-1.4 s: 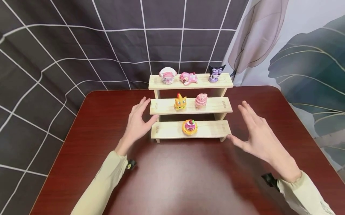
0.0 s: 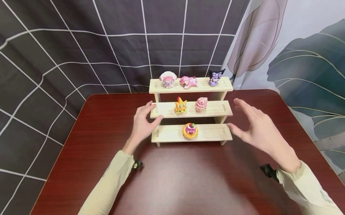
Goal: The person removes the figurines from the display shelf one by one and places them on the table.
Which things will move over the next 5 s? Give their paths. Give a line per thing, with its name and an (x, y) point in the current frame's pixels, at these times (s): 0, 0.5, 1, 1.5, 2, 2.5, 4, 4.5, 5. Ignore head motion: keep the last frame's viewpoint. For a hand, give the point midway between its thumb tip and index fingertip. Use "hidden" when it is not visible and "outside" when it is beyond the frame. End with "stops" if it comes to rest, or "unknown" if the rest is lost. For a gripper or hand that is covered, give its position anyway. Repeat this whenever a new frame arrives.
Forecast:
black and purple Kuromi figurine: (216, 78) (216, 78) (216, 78) (216, 78) (215, 77) (216, 78) (215, 88) (209, 101) (202, 113)
right hand: (235, 114) (237, 90) (232, 78) (225, 75) (221, 75) (220, 76) (220, 86) (213, 99) (206, 112)

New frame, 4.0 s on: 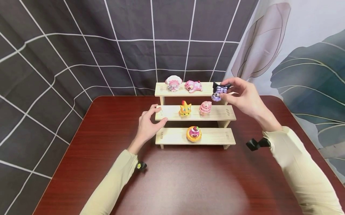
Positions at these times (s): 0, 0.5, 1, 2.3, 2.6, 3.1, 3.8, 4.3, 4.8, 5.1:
black and purple Kuromi figurine: (219, 91) (213, 104) (206, 115) (183, 152) (178, 157) (171, 164) (163, 169) (160, 169) (158, 171) (157, 171)
right hand: (224, 90) (217, 103) (211, 115) (186, 153) (182, 158) (174, 165) (166, 169) (162, 170) (160, 172) (159, 172)

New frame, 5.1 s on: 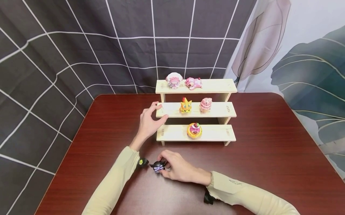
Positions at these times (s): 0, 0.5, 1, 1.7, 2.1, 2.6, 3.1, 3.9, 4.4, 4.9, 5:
right hand: (161, 168) (161, 168) (162, 168) (177, 152) (198, 122) (211, 95) (211, 85) (206, 81) (203, 82) (200, 83) (200, 83)

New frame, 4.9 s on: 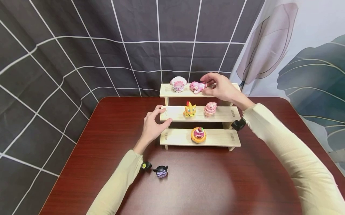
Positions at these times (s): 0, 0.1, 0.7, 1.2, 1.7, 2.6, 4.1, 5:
lying pink bear figurine: (198, 87) (198, 87) (198, 87) (198, 88) (199, 88) (200, 89) (203, 108) (204, 124)
right hand: (205, 86) (204, 87) (204, 87) (205, 88) (205, 88) (207, 89) (210, 109) (210, 126)

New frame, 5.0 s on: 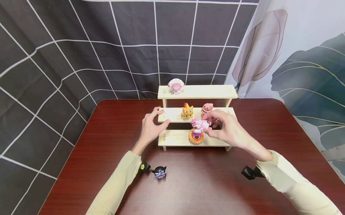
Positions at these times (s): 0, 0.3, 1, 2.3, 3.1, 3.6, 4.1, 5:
lying pink bear figurine: (201, 124) (198, 133) (195, 147) (187, 164) (181, 168) (179, 170) (178, 171) (177, 172)
right hand: (207, 126) (205, 134) (201, 148) (192, 166) (186, 170) (184, 172) (183, 173) (181, 174)

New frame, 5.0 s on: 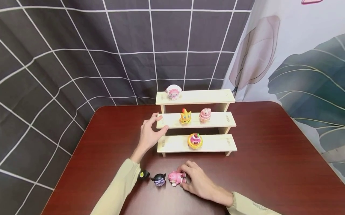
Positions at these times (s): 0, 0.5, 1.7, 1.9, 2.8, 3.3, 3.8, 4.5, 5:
right hand: (181, 181) (181, 180) (190, 142) (193, 132) (192, 99) (188, 91) (182, 89) (178, 90) (177, 90)

